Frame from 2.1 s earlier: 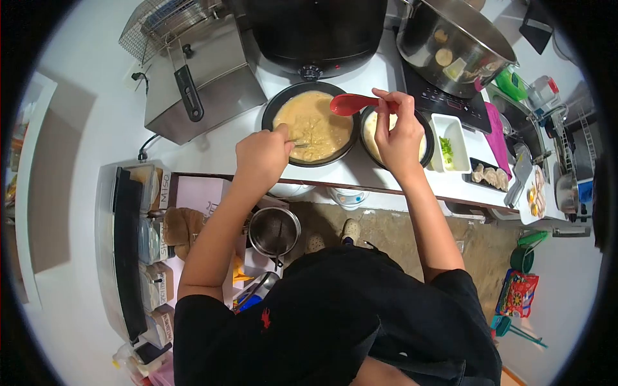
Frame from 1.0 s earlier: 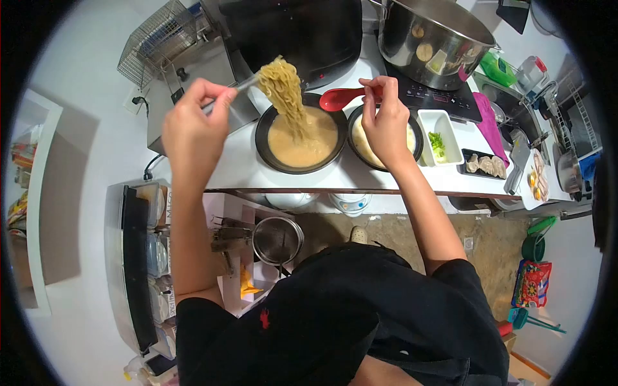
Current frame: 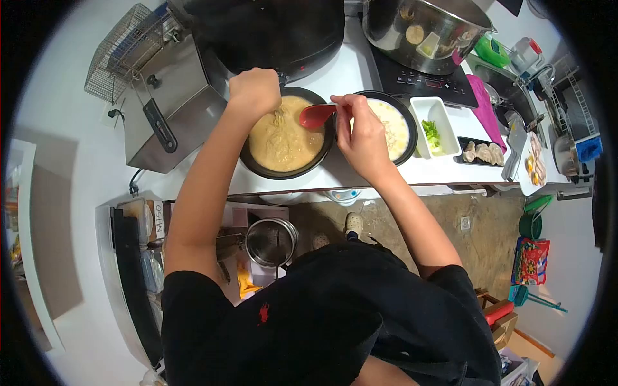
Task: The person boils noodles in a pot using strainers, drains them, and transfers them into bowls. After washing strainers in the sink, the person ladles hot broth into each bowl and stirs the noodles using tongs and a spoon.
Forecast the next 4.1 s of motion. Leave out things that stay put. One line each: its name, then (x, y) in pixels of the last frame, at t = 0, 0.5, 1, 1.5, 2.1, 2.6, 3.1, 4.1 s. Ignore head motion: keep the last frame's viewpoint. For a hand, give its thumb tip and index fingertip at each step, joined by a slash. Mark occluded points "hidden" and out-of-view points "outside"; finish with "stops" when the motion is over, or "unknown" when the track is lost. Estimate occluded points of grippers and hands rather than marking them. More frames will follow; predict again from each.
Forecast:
metal tongs: (277, 108) (247, 146) (257, 146) (222, 129) (256, 140) (266, 111) (266, 139) (262, 185)
red soup spoon: (324, 112) (310, 121) (309, 123) (300, 97) (299, 130) (295, 114) (296, 122) (317, 154)
portion of yellow noodles: (281, 133) (283, 137) (285, 140) (263, 126) (284, 145) (279, 127) (276, 130) (275, 143)
left hand: (271, 97)/(263, 93) (239, 142)/(225, 149) (251, 147)/(243, 149) (208, 132)/(204, 136) (249, 137)/(242, 140) (260, 104)/(249, 109) (259, 141)/(250, 147) (258, 207)/(251, 191)
right hand: (341, 110)/(343, 103) (318, 123)/(321, 112) (314, 115)/(318, 106) (310, 85)/(316, 71) (306, 117)/(309, 106) (305, 117)/(302, 104) (309, 129)/(303, 115) (342, 162)/(342, 167)

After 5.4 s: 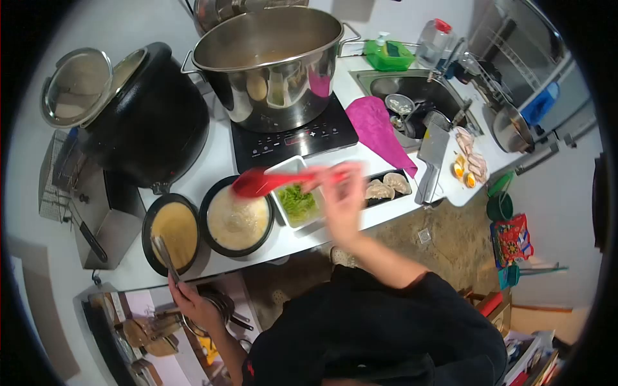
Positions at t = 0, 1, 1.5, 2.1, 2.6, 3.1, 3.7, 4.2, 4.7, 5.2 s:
metal tongs: (167, 262) (230, 241) (219, 231) (135, 219) (206, 214) (218, 253) (217, 221) (219, 239) (205, 229) (162, 222)
red soup spoon: (282, 179) (381, 139) (408, 130) stops
portion of yellow noodles: (238, 220) (238, 220) (238, 220) (182, 223) (224, 219) (230, 231) (237, 219) (237, 225) (230, 229) (203, 225)
left hand: (181, 282)/(172, 273) (221, 251)/(220, 241) (218, 237)/(217, 232) (121, 229)/(118, 218) (198, 217)/(195, 213) (215, 263)/(211, 253) (212, 231)/(212, 222) (218, 241)/(211, 240) (194, 236)/(188, 243) (147, 225)/(136, 240)
right hand: (321, 174)/(330, 173) (415, 109)/(414, 103) (409, 183)/(410, 170) (317, 248)/(309, 243) (325, 255)/(317, 248) (316, 259)/(308, 253) (320, 257)/(312, 252) (319, 253)/(309, 246) (322, 249)/(313, 243) (319, 245)/(318, 232)

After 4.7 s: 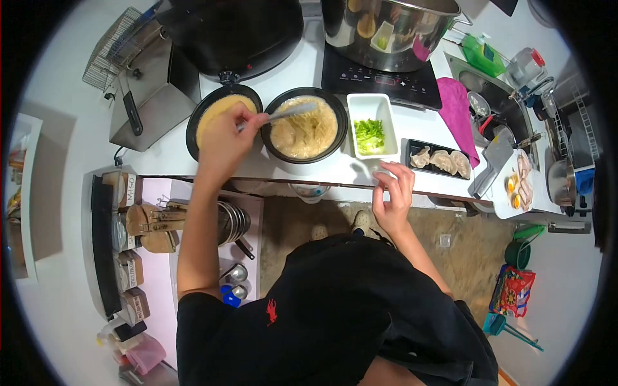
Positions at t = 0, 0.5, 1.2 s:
metal tongs: (278, 115) (249, 76) (274, 111)
portion of yellow noodles: (305, 124) (294, 96) (310, 125)
left hand: (264, 116)/(251, 124) (232, 71)/(207, 86) (263, 107)/(244, 107)
right hand: (382, 186)/(378, 175) (381, 180)/(392, 163) (368, 179)/(389, 161)

